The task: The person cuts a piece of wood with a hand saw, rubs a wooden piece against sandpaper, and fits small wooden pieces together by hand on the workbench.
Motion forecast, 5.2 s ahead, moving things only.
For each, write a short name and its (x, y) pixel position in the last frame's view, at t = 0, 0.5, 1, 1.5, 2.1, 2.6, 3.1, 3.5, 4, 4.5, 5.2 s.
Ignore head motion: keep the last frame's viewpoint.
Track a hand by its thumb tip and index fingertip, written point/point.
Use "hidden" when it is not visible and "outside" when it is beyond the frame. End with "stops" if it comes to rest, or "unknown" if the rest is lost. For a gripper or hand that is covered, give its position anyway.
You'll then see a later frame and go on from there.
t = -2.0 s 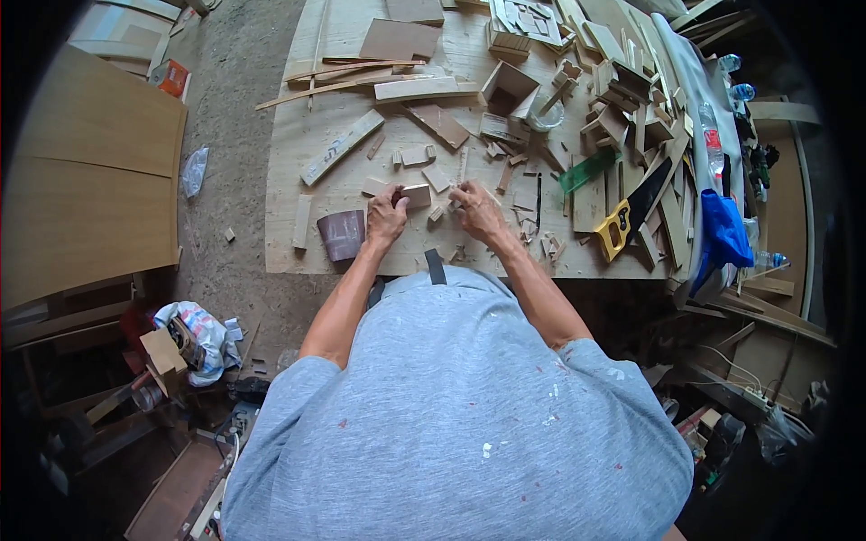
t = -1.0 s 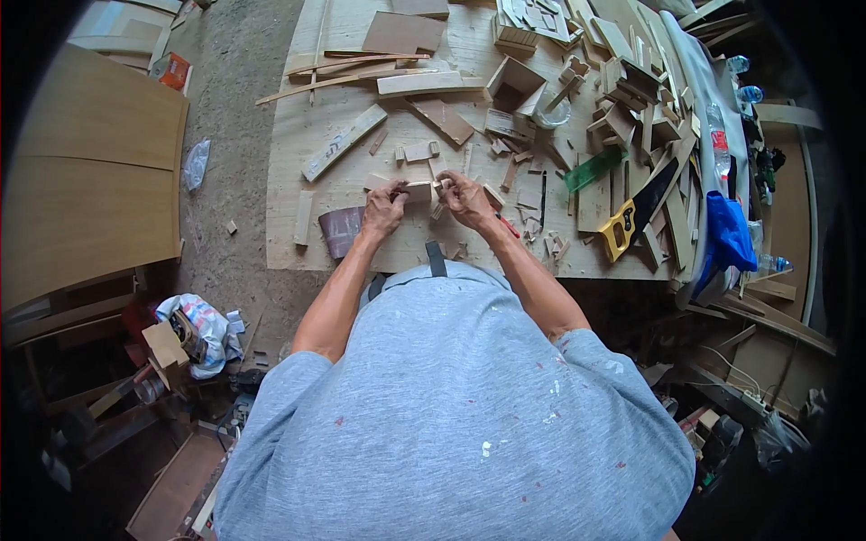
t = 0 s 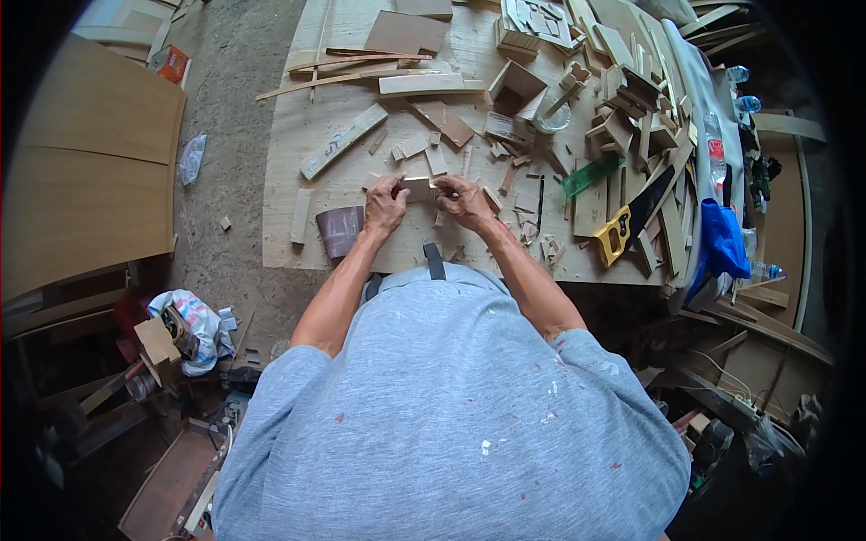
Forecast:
small wooden cube: (440, 218) (440, 218) (440, 218) (420, 206) (398, 194) stops
left hand: (406, 192)/(405, 174) (410, 195)/(404, 173) (413, 197)/(408, 185) (425, 228)/(425, 207) (400, 205)/(398, 186) (400, 206)/(396, 188) (387, 206)/(386, 187) (393, 209)/(390, 185) (391, 203)/(393, 186) (392, 204)/(395, 187) (401, 205)/(396, 185)

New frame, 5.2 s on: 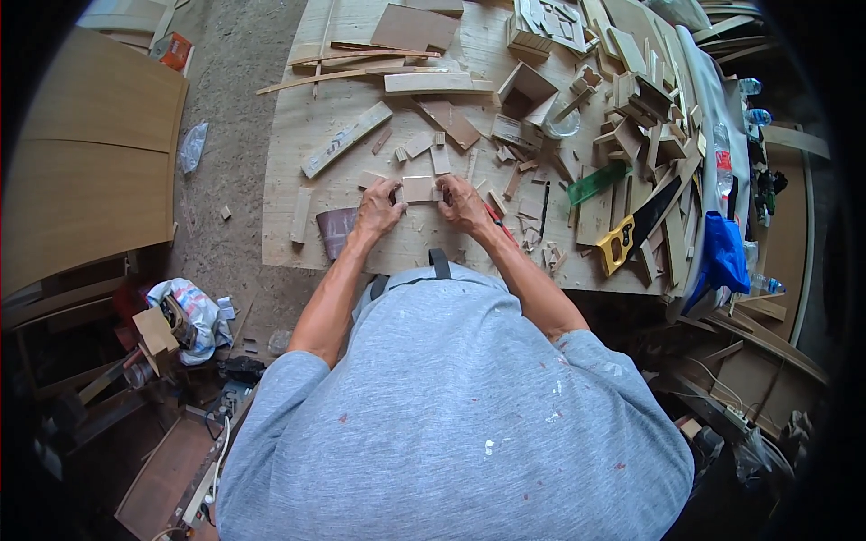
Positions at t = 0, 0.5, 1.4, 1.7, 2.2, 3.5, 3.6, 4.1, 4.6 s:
left hand: (403, 205)/(399, 184) (405, 206)/(400, 176) (402, 208)/(399, 176) (400, 210)/(398, 174) (398, 204)/(389, 178) (387, 184)/(382, 179) (390, 189)/(384, 182) (397, 206)/(395, 183) (403, 217)/(403, 199)
right hand: (443, 201)/(440, 184) (441, 203)/(439, 184) (439, 204)/(438, 183) (440, 206)/(438, 182) (442, 207)/(440, 178) (451, 173)/(456, 167) (444, 169)/(454, 163) (444, 186)/(445, 168) (443, 212)/(442, 194)

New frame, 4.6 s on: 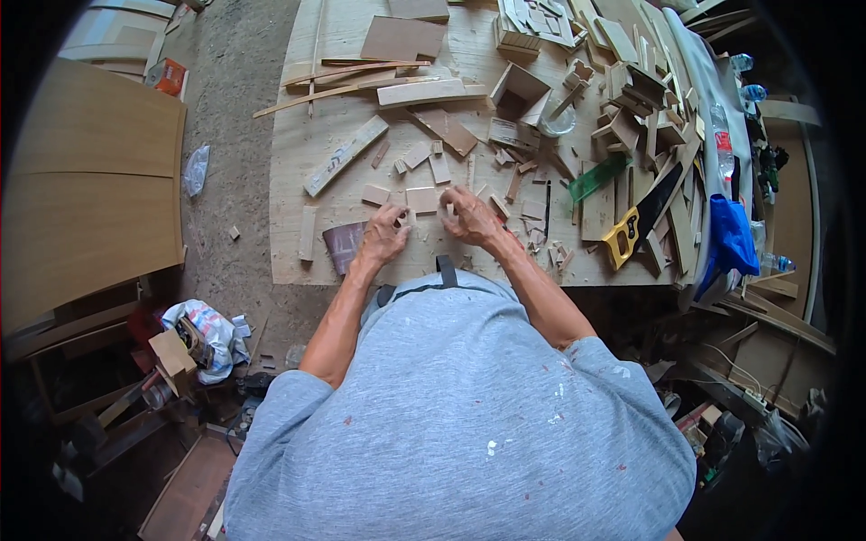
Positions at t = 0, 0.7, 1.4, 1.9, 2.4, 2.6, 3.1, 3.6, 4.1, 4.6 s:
small wooden cube: (449, 210) (436, 219) (436, 221) (444, 205) stops
long thin wooden strip: (471, 170) (471, 170) (471, 170) (471, 170) (471, 170) (471, 170) (471, 170) (471, 170) (471, 169) (438, 223)
left hand: (409, 228)/(407, 210) (415, 232)/(415, 212) (413, 231)/(413, 210) (400, 216)/(398, 198) (402, 215)/(401, 196) (402, 214)/(401, 196) (404, 216)/(402, 195) (375, 212)/(374, 192) (373, 211)/(366, 192) (402, 232)/(401, 226)
right hand: (447, 219)/(445, 202) (438, 232)/(437, 216) (440, 231)/(440, 214) (447, 214)/(448, 198) (447, 213)/(447, 196) (447, 213)/(447, 196) (447, 213)/(445, 189) (497, 185)/(498, 177) (467, 173)/(478, 163) (446, 225)/(445, 220)

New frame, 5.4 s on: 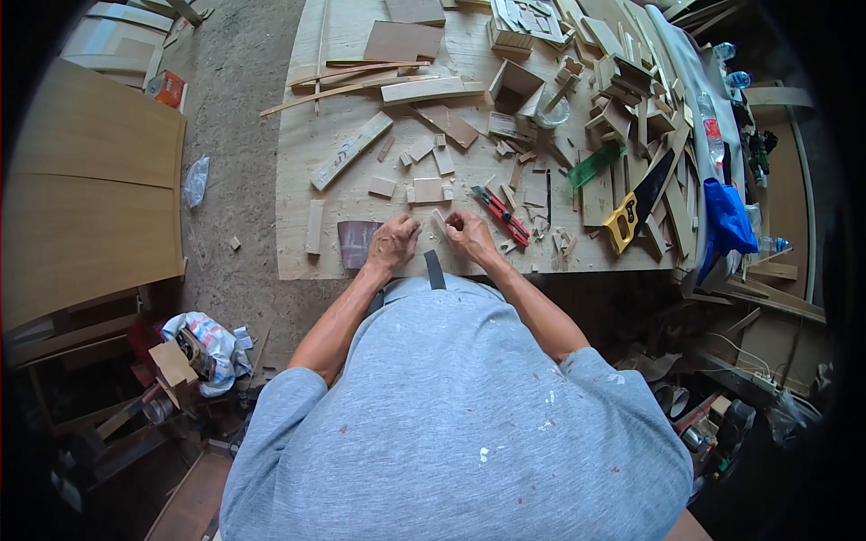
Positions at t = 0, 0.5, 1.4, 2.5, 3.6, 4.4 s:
long thin wooden strip: (441, 223) (436, 217) (431, 212) (433, 211) (429, 205) (427, 203)
left hand: (418, 231)/(416, 227) (427, 234)/(431, 215) (419, 231)/(417, 211) (415, 224)/(416, 209) (409, 211)/(402, 208) (408, 211)/(407, 187)
right hand: (449, 227)/(448, 222) (444, 228)/(447, 223) (449, 217)/(451, 215) (454, 215)/(457, 210) (450, 209)/(454, 207) (448, 210)/(450, 184)

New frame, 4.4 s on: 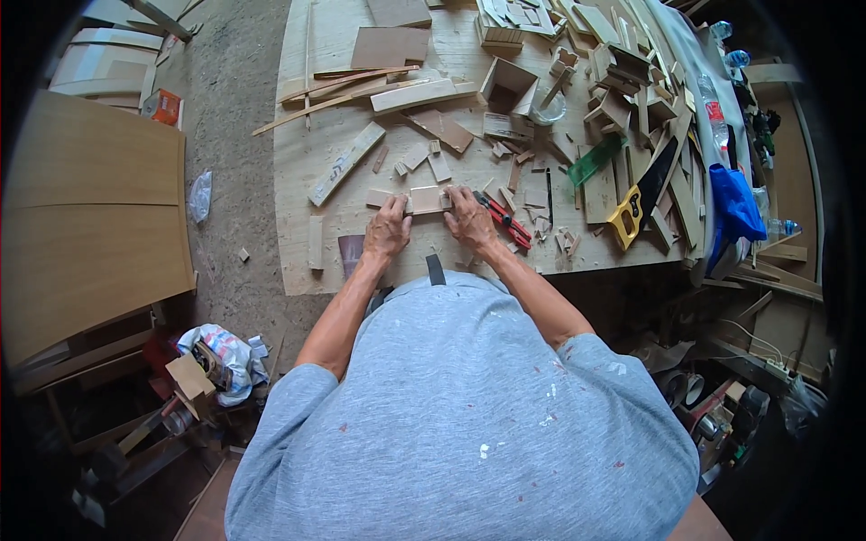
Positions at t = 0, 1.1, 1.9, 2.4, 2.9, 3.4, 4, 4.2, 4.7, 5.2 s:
small wooden cube: (445, 200) (445, 197) (446, 199) (446, 199) (446, 199) (446, 199) (450, 198) (444, 222) stops
small wooden cube: (407, 204) (405, 203) (405, 204) (406, 205) (404, 229) stops
long thin wooden strip: (426, 211) (426, 211) (473, 228) stops
narrow rectangular plywood piece: (440, 166) (440, 166) (440, 166) (438, 166) (433, 224) (417, 226) (421, 224) stops
left hand: (408, 220)/(405, 196) (403, 202)/(399, 193) (406, 215)/(391, 196) (411, 217)/(401, 195) (408, 241)/(404, 223) (406, 235)/(401, 216) (409, 236)/(401, 211) (411, 236)/(403, 212) stops
right hand: (447, 216)/(448, 189) (445, 210)/(445, 198) (464, 192)/(468, 185) (436, 176)/(449, 164) (446, 231)/(442, 217) (435, 230)/(427, 217) (456, 211)/(452, 193) (454, 226)/(448, 213) (453, 229)/(448, 216) (451, 233)/(446, 217)

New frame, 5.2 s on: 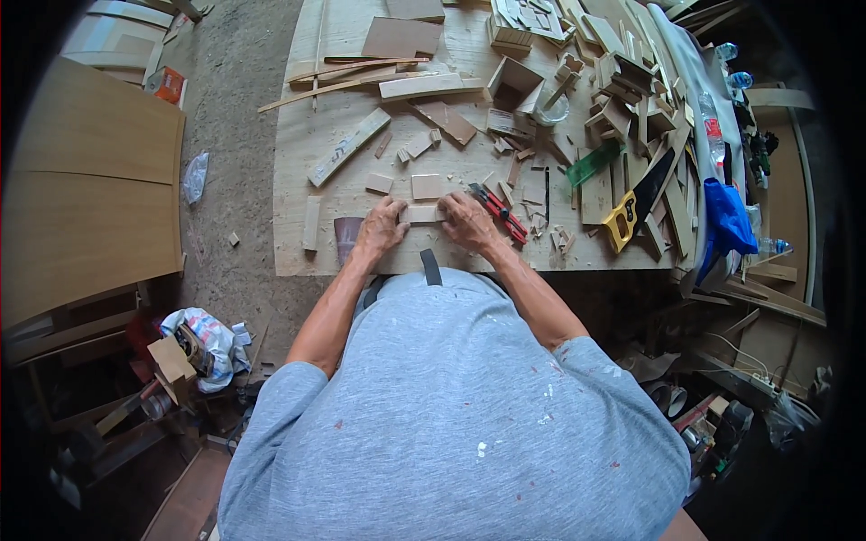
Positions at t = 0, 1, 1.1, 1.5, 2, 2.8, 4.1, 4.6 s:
short wooden strip: (506, 193) (506, 193) (506, 193) (506, 193) (473, 207) (417, 232) (419, 221) (423, 224)
left hand: (406, 225)/(404, 205) (371, 187)/(374, 172) (369, 187)/(370, 172) (362, 193)/(356, 176) (359, 221)/(351, 210) (405, 243)/(397, 221) (404, 228)/(410, 205) (404, 230)/(410, 206)
right hand: (447, 224)/(444, 207) (571, 208)/(574, 202) (563, 222)/(565, 215) (504, 198)/(508, 188) (494, 193)/(498, 188) (432, 234)/(430, 231) (430, 231)/(429, 219) (441, 231)/(439, 201)

